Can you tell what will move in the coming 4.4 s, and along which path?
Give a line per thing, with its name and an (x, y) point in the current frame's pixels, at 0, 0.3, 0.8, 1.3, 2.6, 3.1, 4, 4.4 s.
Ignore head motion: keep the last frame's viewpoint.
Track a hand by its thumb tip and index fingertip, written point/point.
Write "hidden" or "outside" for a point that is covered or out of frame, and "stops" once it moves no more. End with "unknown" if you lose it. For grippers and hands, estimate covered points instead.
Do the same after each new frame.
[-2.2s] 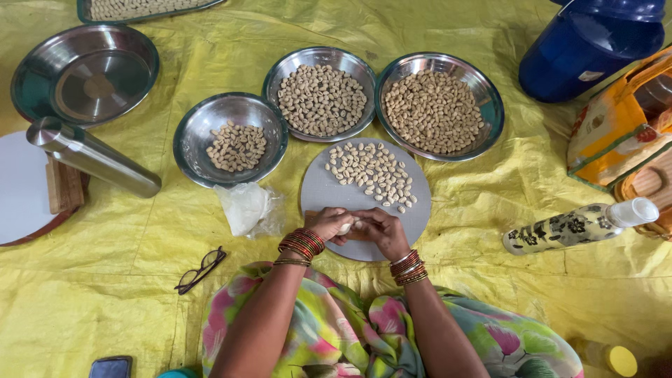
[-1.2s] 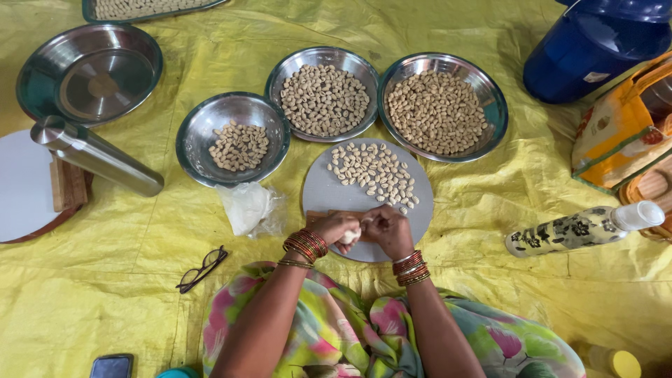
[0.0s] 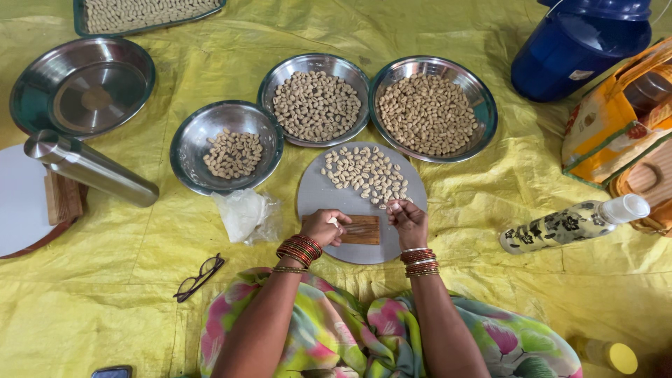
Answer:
small dough piece: (392, 209) (386, 209) (387, 211) hidden (359, 222) (361, 223) (366, 225) (369, 225)
left hand: (341, 229)/(349, 222) (334, 229)/(347, 220) (315, 225)/(297, 219) (318, 220)/(299, 226) (338, 210)/(329, 216) (338, 210)/(325, 215) stops
right hand: (394, 204)/(390, 205) (388, 207)/(385, 206) (394, 203)/(385, 213) (371, 220)/(364, 222) (362, 224)/(360, 219) (367, 225)/(364, 221) (373, 224)/(370, 223) (376, 227)/(375, 224)

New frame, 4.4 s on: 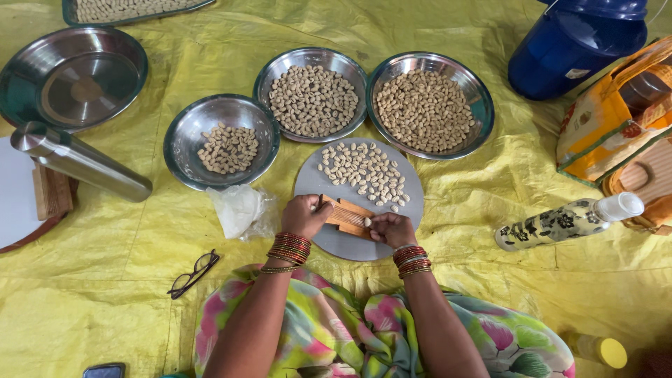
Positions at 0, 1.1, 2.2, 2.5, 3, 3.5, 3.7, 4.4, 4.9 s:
small dough piece: (368, 222) (396, 203) hidden hidden hidden hidden hidden hidden hidden
left hand: (332, 206)/(323, 209) (313, 216)/(301, 217) (350, 206)/(359, 212) (357, 216)/(359, 225) (358, 221)/(358, 225) (342, 226)/(347, 220) (335, 221)/(343, 220) (318, 213)/(318, 210) (312, 213)/(299, 207)
right hand: (375, 224)/(373, 221) (402, 205)/(399, 201) (356, 230)/(352, 216) (366, 227)/(360, 220) (370, 225)/(360, 219) (394, 207)/(391, 202) (400, 204)/(398, 203) (393, 204)/(389, 202) (387, 207)/(384, 202)

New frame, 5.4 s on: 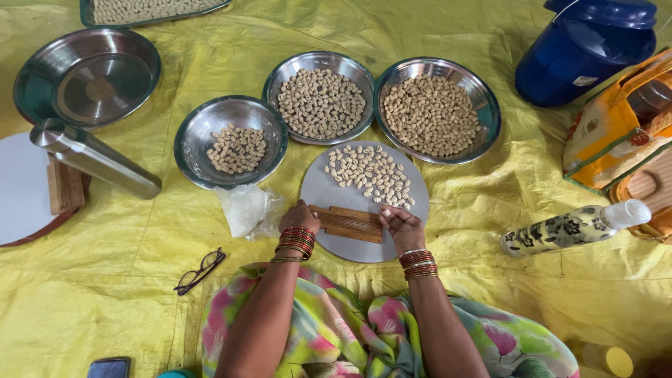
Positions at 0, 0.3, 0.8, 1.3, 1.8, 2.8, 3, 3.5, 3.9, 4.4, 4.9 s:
small dough piece: (385, 213) (372, 221) (369, 221) (366, 222) (362, 223) (364, 225) (364, 225) (368, 227) (370, 225) (379, 225) (387, 217)
left hand: (315, 213)/(302, 210) (319, 212)/(305, 217) (323, 206)/(308, 216) (340, 208)/(330, 219) (342, 210)/(330, 214) (339, 210)/(328, 213) (337, 211)/(327, 217) (336, 210)/(325, 213) (336, 209)/(326, 210) (330, 208)/(315, 212) (324, 217)/(302, 219)
right hand: (387, 212)/(385, 208) (384, 216)/(379, 217) (372, 222)/(371, 216) (376, 219)/(374, 216) (365, 223)/(362, 219) (370, 224)/(368, 222) (371, 225)/(369, 222) (374, 226)/(372, 223) (378, 227)/(374, 225) (385, 223)/(377, 220) (385, 219)/(383, 211)

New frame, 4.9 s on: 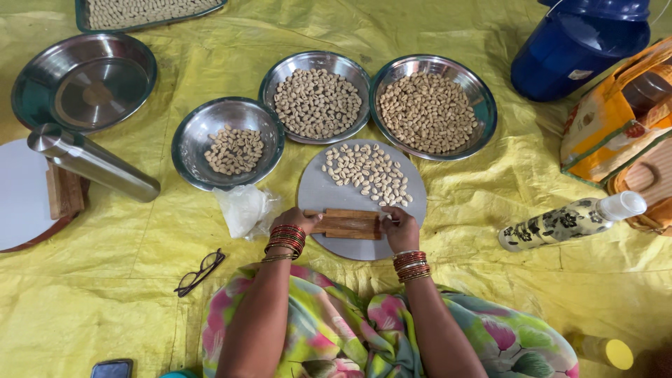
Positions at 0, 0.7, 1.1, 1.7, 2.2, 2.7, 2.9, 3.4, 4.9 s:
lump of pale dough: hidden hidden (334, 215) (327, 213) (327, 215) (334, 219) (337, 221) (345, 225) (332, 228)
left hand: (323, 217)/(301, 220) (337, 220)/(326, 218) (350, 218)/(350, 214) (340, 213)/(341, 209) (340, 214)/(341, 212) (344, 208)/(342, 212) (340, 203)/(343, 206) (354, 210)/(361, 218) (334, 220)/(336, 207)
right hand: (385, 218)/(383, 211) (395, 198)/(380, 196) (360, 226)/(356, 211) (357, 223)/(373, 211) (352, 225)/(371, 202) (345, 233)/(347, 219) (339, 242)/(344, 226) (356, 227)/(353, 218) (387, 209)/(383, 208)

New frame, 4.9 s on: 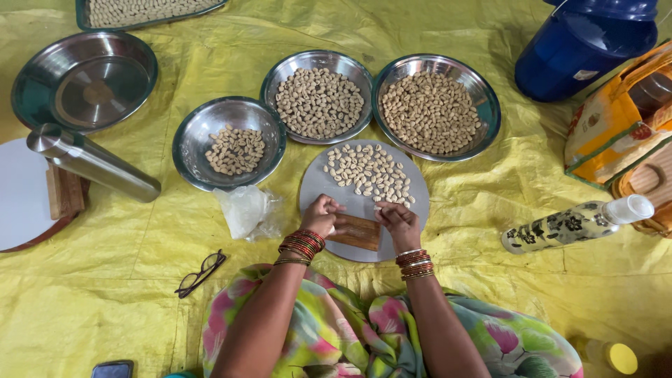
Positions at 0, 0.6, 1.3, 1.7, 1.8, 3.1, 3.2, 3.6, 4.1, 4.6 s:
small dough piece: (379, 208) (387, 209) (381, 215) (378, 216) (374, 219) (361, 226) (361, 227) (362, 227) (366, 228) (369, 228)
left hand: (334, 220)/(337, 206) (329, 205)/(335, 218) (316, 209)/(301, 203) (318, 215)/(296, 203) (320, 217)/(298, 205) (344, 211)/(333, 211) (344, 212)/(331, 215) (342, 213)/(328, 215) stops
right hand: (387, 209)/(384, 208) (387, 207)/(384, 206) (381, 214)/(375, 211) (381, 216)/(375, 207) (377, 218)/(371, 214) (362, 226)/(364, 224) (363, 226)/(365, 224) (366, 227)/(367, 224) (371, 227)/(372, 225) (376, 229)/(376, 228)

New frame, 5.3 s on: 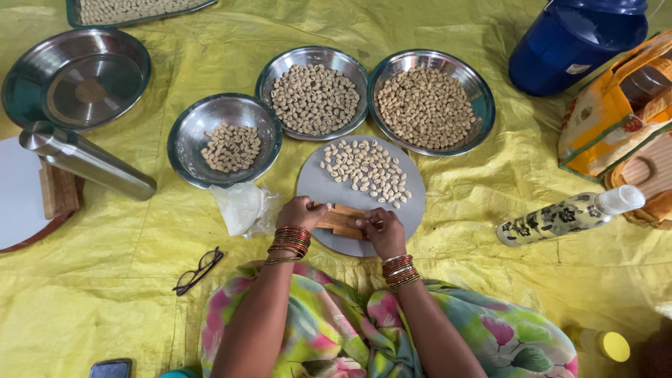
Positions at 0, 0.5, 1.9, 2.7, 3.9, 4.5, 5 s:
small dough piece: hidden hidden hidden hidden (381, 204) (375, 216) (374, 214)
left hand: (331, 207)/(314, 217) (319, 215)/(302, 215) (346, 208)/(348, 201) (352, 215)/(358, 222) (331, 201)/(327, 215) (318, 219)/(292, 203) (326, 206)/(308, 216)
right hand: (362, 224)/(369, 221) (386, 217)/(382, 214) (354, 225)/(350, 208) (368, 221)/(360, 214) (384, 205)/(381, 206) (384, 211)/(378, 211) (374, 214)/(371, 215)

